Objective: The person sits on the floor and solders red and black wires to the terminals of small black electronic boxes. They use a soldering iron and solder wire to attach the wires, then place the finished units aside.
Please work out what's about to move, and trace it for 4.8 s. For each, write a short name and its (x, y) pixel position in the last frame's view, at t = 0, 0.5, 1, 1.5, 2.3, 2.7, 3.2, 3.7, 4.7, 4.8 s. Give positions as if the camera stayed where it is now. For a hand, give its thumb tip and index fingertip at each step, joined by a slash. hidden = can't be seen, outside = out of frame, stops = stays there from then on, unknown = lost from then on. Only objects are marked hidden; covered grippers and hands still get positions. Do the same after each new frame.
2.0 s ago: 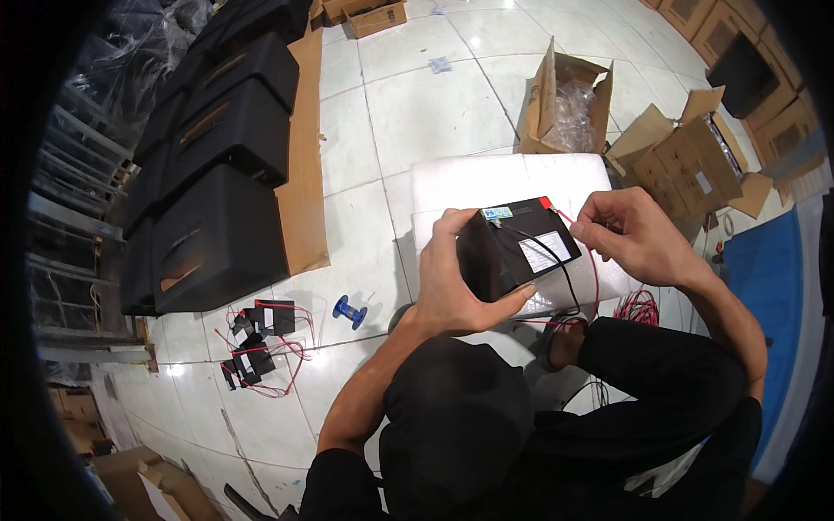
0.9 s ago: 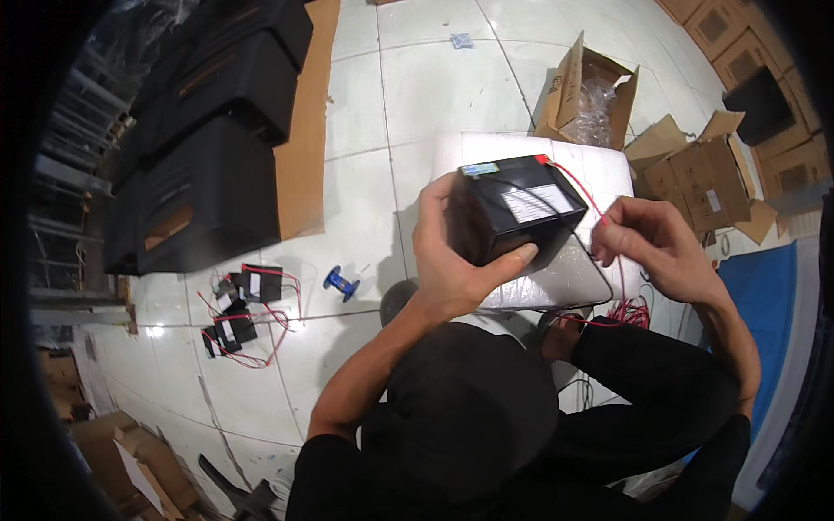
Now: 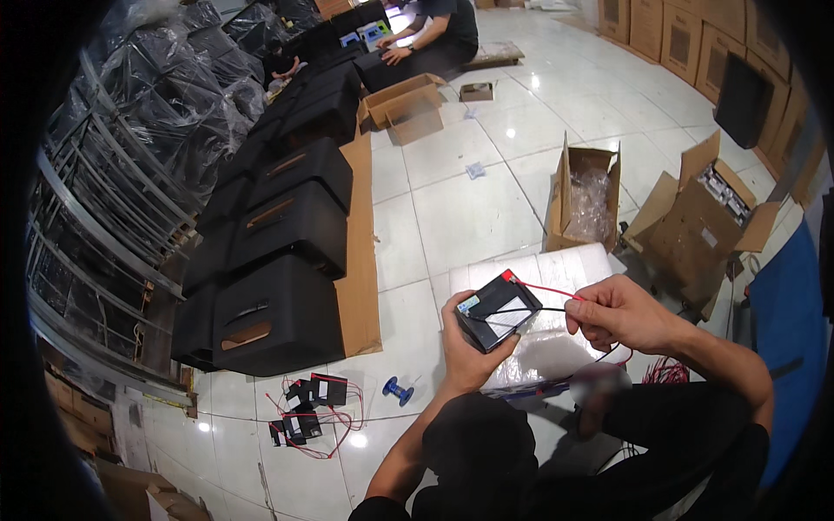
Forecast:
black battery with red and black leads: (496, 311) (503, 300) (521, 285) (515, 242) (404, 349) (391, 327) (405, 300) (397, 275) (379, 185) (379, 185)
left hand: (517, 334)/(470, 292) (518, 329)/(474, 289) (525, 330)/(479, 285) (508, 313)/(455, 289) (412, 366)/(379, 368) (401, 335)/(369, 336) (417, 307)/(391, 311) (418, 287)/(383, 292) (477, 272)/(466, 251) (507, 316)/(509, 280)
right hand: (567, 306)/(575, 336) (666, 241)/(659, 286) (691, 213)/(678, 237) (668, 206)/(655, 210) (558, 347)/(554, 339) (540, 324)/(534, 310) (564, 347)/(559, 333) (573, 344)/(570, 337) (530, 360)/(535, 335) (527, 375)/(531, 355)

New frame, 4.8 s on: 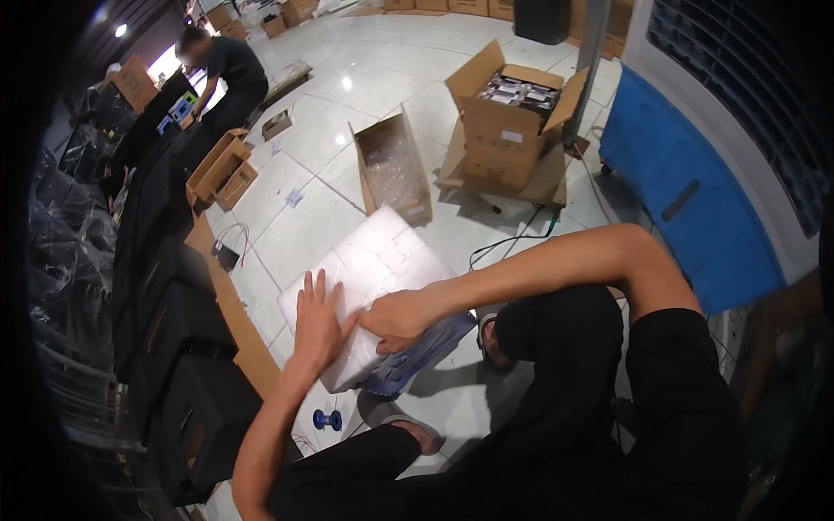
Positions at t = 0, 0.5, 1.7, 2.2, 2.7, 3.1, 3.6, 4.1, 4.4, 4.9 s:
black battery with white label: hidden hidden hidden hidden hidden hidden (531, 67) (353, 261) (362, 279) (366, 279)
clear plastic bag: hidden hidden hidden hidden hidden hidden hidden (348, 271) (371, 298) (379, 306)
left hand: (345, 307)/(329, 277) (360, 311)/(335, 287) (383, 309)/(358, 279) (381, 312)/(357, 281) (392, 297)/(364, 271) (391, 297)/(365, 272) (392, 294)/(364, 271) (386, 311)/(308, 261) (386, 314)/(342, 275) (376, 316)/(319, 272)
right hand: (383, 347)/(380, 328) (449, 85)/(444, 82) (550, 105)/(557, 107) (542, 93)/(558, 91) unknown

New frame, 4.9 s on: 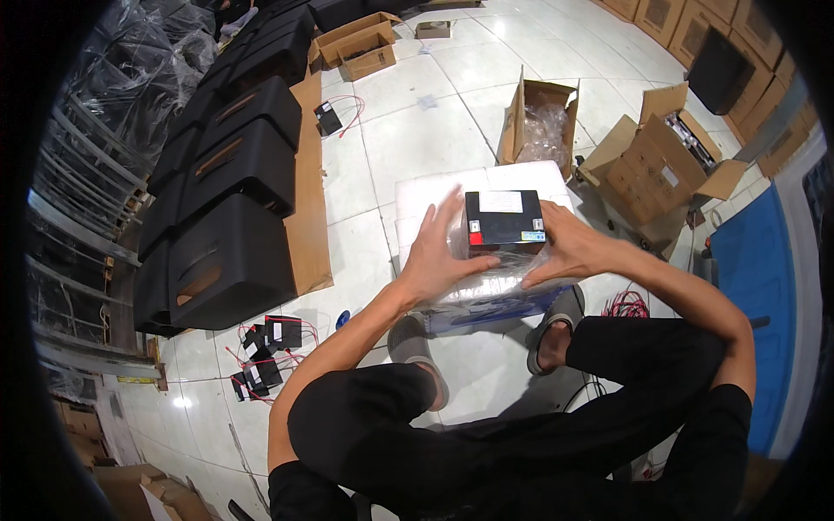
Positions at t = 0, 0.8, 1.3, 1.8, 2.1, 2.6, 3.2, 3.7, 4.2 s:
black battery with white label: (504, 224) (509, 224) (501, 231) (500, 240) (499, 242) (502, 227) (504, 227) (523, 283) (527, 287)
clear plastic bag: (502, 257) (506, 258) (501, 261) (500, 263) (499, 264) (501, 258) (502, 260) (520, 261) (521, 272)
left hand: (498, 266)/(457, 190) (494, 273)/(469, 209) (495, 271)/(474, 212) (495, 273)/(474, 216) (496, 272)/(477, 215) (490, 276)/(468, 208) (493, 275)/(469, 210) (485, 287)/(499, 257) (483, 286)/(495, 266)
right hand: (529, 283)/(521, 203) (544, 220)/(538, 212) (506, 198)/(498, 198) (493, 231)/(481, 226) (484, 225)/(477, 215) (595, 82)/(584, 62) (602, 75)/(589, 60) (529, 153)/(519, 149) (475, 221)/(453, 210)

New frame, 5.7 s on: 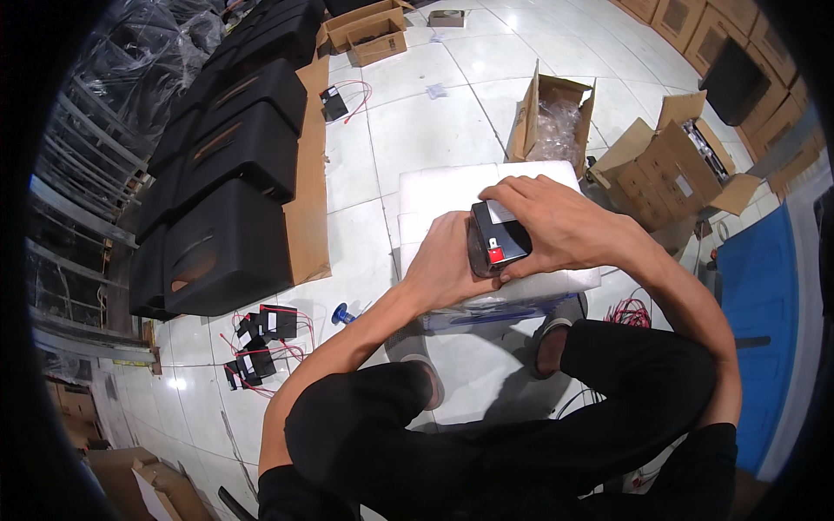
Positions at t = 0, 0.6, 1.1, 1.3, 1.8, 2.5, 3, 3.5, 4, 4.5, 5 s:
black battery with white label: (499, 237) (546, 195) (536, 208) (543, 203) stops
clear plastic bag: (477, 254) (475, 241) (455, 186) (449, 181) (605, 36) (557, 126) stops
red and black wire pair: hidden hidden hidden hidden hidden hidden hidden hidden hidden (630, 371) (740, 340)
left hand: (505, 280)/(480, 221) (478, 244)/(472, 222) (434, 208)/(432, 190) (443, 219)/(438, 197) (471, 245)/(452, 193) (470, 239)/(469, 220) (461, 236)/(461, 223) (459, 237)/(460, 221) (454, 231)/(456, 219) (455, 230)/(457, 217) (453, 213)/(455, 195)
right hand: (507, 285)/(488, 197) (553, 224)/(567, 152) (530, 224)/(553, 167) (503, 231)/(507, 148) (629, 20)/outside (632, 195)/(635, 191) (664, 360)/(665, 359) (646, 349)/(648, 348) (634, 328)/(637, 321) (640, 369)/(643, 370) (776, 337)/(773, 345)

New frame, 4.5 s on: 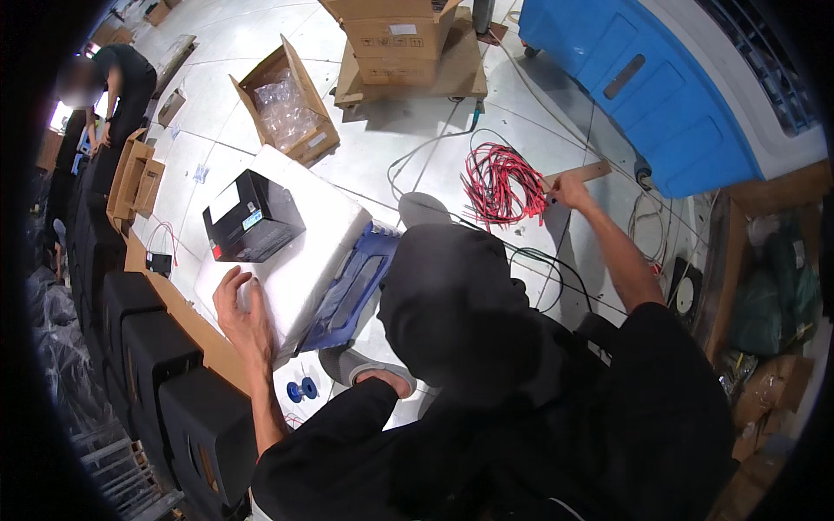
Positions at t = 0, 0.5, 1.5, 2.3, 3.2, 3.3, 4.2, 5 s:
black battery with white label: (253, 218) (253, 218) (253, 218) (253, 218) (259, 260) (260, 267) (215, 284) (215, 284)
red and black wire pair: (545, 198) (577, 94) (543, 149) (270, 380) (151, 359) (150, 356) (223, 291) (220, 286)
left hand: (252, 286)/(245, 276) (226, 288)/(215, 277) (320, 307)/(318, 295) (199, 299)/(254, 274) (151, 320)/(179, 314) (155, 319)/(184, 315) (304, 341)/(339, 332) (216, 292)/(243, 287)
right hand: (551, 189)/(556, 186) (621, 48)/(631, 57) (652, 52)/(651, 55) (394, 469)/(360, 467) (249, 273)/(274, 198) (239, 268)/(274, 206) (111, 232)/(149, 255) (242, 328)/(264, 331)

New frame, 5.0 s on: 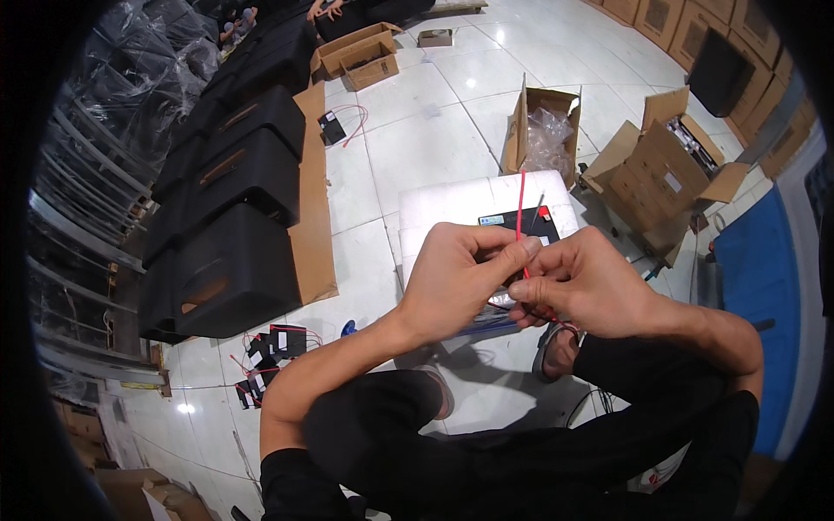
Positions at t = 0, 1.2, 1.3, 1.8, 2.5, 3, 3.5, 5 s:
red and black wire pair: (524, 241) (561, 294) (561, 287) (561, 286) (564, 281) (562, 281) (562, 295) (513, 274)
right hand: (513, 285)/(512, 300) (584, 225)/(591, 235) (582, 221)/(589, 231) (583, 216)/(587, 221) (583, 212)/(582, 208) (574, 213)/(575, 208) (564, 231)/(567, 217) (550, 237)/(527, 219)

